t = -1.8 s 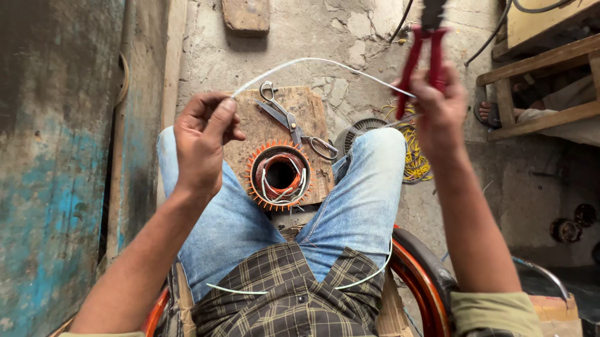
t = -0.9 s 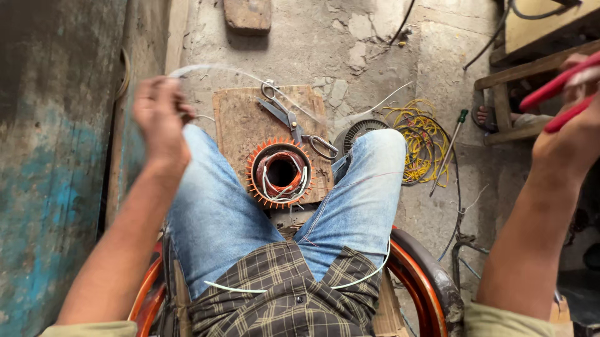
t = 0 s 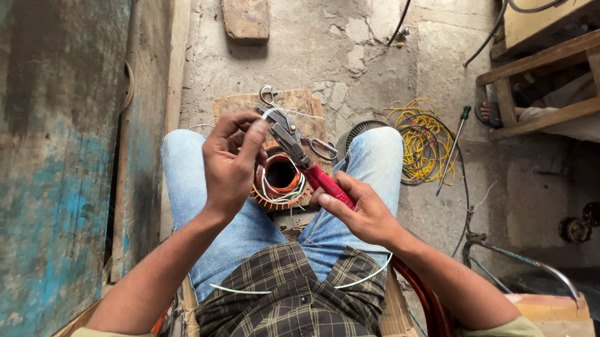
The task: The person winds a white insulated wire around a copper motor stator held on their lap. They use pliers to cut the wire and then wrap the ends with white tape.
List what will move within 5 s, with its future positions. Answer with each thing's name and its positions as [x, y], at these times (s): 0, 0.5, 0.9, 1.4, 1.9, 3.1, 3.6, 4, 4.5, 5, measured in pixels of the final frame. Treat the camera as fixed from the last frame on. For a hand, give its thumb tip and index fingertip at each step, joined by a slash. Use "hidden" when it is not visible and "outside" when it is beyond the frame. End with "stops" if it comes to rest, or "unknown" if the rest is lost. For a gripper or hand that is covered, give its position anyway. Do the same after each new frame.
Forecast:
red-handled pliers: [310, 166] [318, 165] [319, 165] [322, 173] [322, 178] [282, 115] [277, 118] stops
long white wire sleeve: [293, 112] hidden hidden hidden hidden [230, 118] stops
short white wire sleeve: hidden hidden hidden hidden [285, 160] [215, 130] [225, 152] [237, 175] [257, 217] [251, 219]
thin copper wire: hidden hidden hidden hidden hidden hidden [348, 195] [409, 206] [365, 214] [312, 222]
left hand: [261, 129]/[262, 124] [287, 149]/[289, 147] [289, 149]/[289, 149] [300, 173]/[294, 169] [280, 172]/[277, 167] [214, 108]/[217, 107] [192, 125]/[191, 126] [267, 217]/[271, 209] [252, 226]/[258, 217] [246, 222]/[248, 213]
right hand: [321, 200]/[316, 199] [322, 196]/[331, 197] [319, 192]/[338, 195] [317, 198]/[320, 199] [317, 199]/[319, 193] [293, 136]/[281, 108] [375, 200]/[363, 189] [431, 216]/[431, 210] [334, 214]/[327, 192] [269, 247]/[272, 221]

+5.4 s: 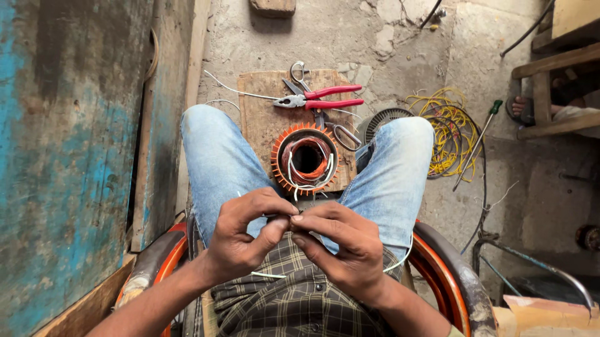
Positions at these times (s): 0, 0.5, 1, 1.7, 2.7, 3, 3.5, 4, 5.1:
thin copper wire: [297, 213] [297, 212] [295, 215] [301, 209] [331, 233] [343, 243] [369, 238] [397, 232] [397, 232]
left hand: [282, 218]/[290, 211] [283, 218]/[290, 212] [285, 220]/[296, 217] [286, 228]/[293, 212] [286, 202]/[285, 187] [300, 207]/[298, 191] [420, 259]/[443, 190] outside [334, 129]/[330, 111]
right hand: [295, 235]/[295, 216] [304, 224]/[306, 214] [302, 220]/[304, 210] [303, 222]/[308, 211] [306, 195]/[310, 185] [356, 234]/[365, 210] [394, 216]/[396, 178] [393, 220]/[399, 171] [365, 159]/[400, 107]

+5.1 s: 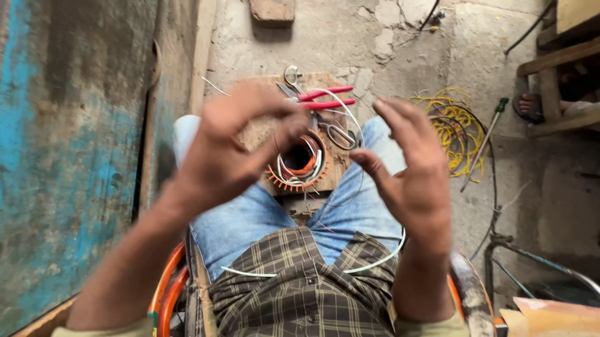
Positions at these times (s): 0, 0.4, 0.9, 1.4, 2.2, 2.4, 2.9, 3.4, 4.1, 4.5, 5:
short white wire sleeve: [345, 108] [270, 116] [271, 142] [261, 154] [260, 147] [263, 150] [242, 149] [234, 146] [238, 143] [239, 132] [250, 139]
thin copper wire: [360, 185] [320, 160] [314, 164] [304, 176] [303, 169] [307, 169] [292, 167] [290, 168] [292, 168] [295, 167] hidden
left hand: [312, 125]/[309, 111] [311, 154]/[322, 146] [307, 161]/[314, 154] [288, 171]/[297, 166] [288, 163]/[292, 155] [293, 165]/[296, 158] [281, 168]/[285, 161] [280, 170]/[284, 164] [278, 167]/[284, 161] [274, 156]/[279, 149] [281, 157]/[287, 150]
right hand: [350, 154]/[379, 106] [321, 168]/[324, 153] [320, 171]/[323, 163] [313, 186]/[316, 177] [315, 177]/[311, 171] [317, 177]/[317, 171] [294, 175]/[300, 163] [294, 171]/[298, 164] [295, 172]/[300, 164] [300, 171]/[305, 162] [297, 170]/[296, 164]

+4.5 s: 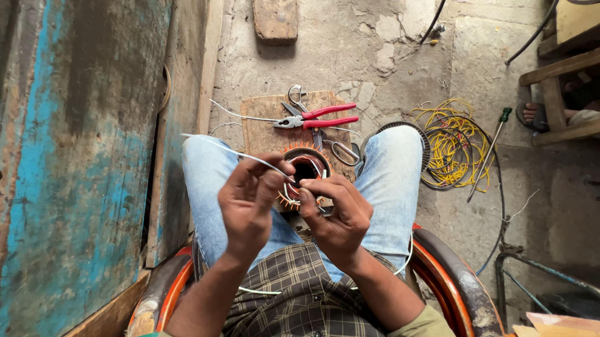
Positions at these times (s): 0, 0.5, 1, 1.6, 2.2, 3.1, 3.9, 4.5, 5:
short white wire sleeve: [242, 154] [253, 161] [253, 154] [249, 151] [251, 172] [220, 158] [219, 162] [232, 153] [244, 147]
left hand: [277, 175]/[281, 168] [284, 177]/[290, 169] [260, 163]/[272, 163] [255, 162]/[271, 164] [266, 185]/[262, 175] [271, 175]/[274, 164] [283, 190]/[283, 183] [288, 187]/[286, 183] [292, 185]/[290, 181]
right hand: [302, 189]/[308, 180] [299, 189]/[299, 182] [302, 201]/[300, 195] [304, 203]/[300, 199] [323, 206]/[308, 210] [303, 193]/[307, 182] [288, 197]/[292, 190] [286, 198]/[290, 187] [289, 193]/[289, 186]

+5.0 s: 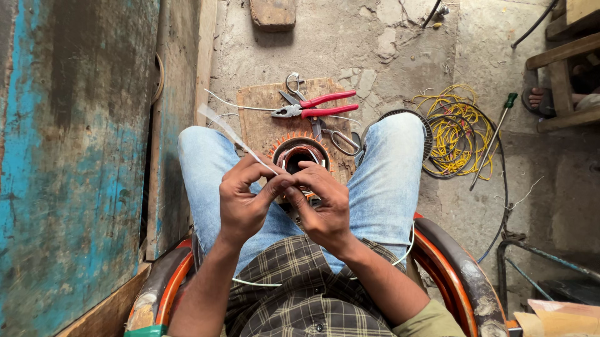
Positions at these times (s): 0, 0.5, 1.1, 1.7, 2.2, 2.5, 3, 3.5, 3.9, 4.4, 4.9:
short white wire sleeve: [239, 140] [255, 128] [263, 128] [316, 133] [302, 131] [304, 135] [301, 135] [289, 141] [285, 139] [288, 146] [294, 149]
thin copper wire: hidden hidden hidden hidden hidden [293, 69] [283, 61] [287, 76] [271, 70] [278, 71] [287, 70]
left hand: [288, 178]/[286, 174] [289, 180]/[287, 175] [295, 180]/[292, 169] [301, 184]/[301, 163] [296, 79]/[308, 82] [309, 77]/[312, 83] [293, 73]/[304, 79] [301, 87]/[303, 91] [284, 78]/[287, 87] [286, 79]/[289, 86] [297, 85]/[301, 85]
right hand: [286, 187]/[286, 179] [288, 186]/[291, 178] [292, 173]/[287, 153] [308, 171]/[311, 161] [302, 169]/[305, 159] [302, 164]/[304, 154] [301, 171]/[302, 164] [285, 167]/[286, 158] [284, 168]/[288, 160] [290, 168]/[287, 160] [292, 173]/[287, 160]

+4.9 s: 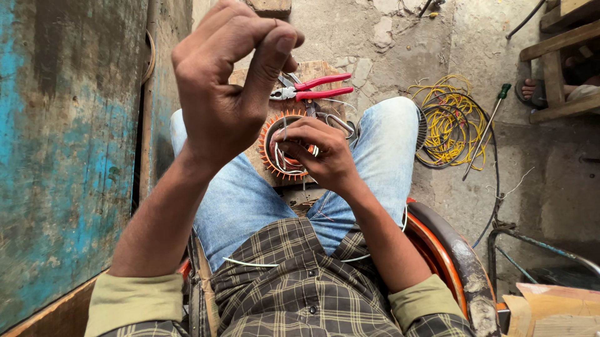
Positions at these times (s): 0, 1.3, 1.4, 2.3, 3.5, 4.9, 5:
short white wire sleeve: [285, 120] [315, 139] [317, 140] hidden [308, 131] stops
thin copper wire: [277, 22] [348, 167] [348, 163] [316, 139] [309, 144] [307, 163] [307, 164]
left hand: [288, 38]/[292, 42] [300, 156]/[323, 155] [295, 142]/[314, 138] [305, 142]/[310, 130] [296, 137]/[299, 129] [293, 146]/[292, 137] [294, 149]/[289, 141]
right hand: [283, 149]/[278, 135] [369, 180]/[375, 175] [370, 174]/[376, 170] [306, 159]/[307, 150] [309, 153]/[317, 151] [310, 179]/[314, 175] [309, 177]/[313, 174]

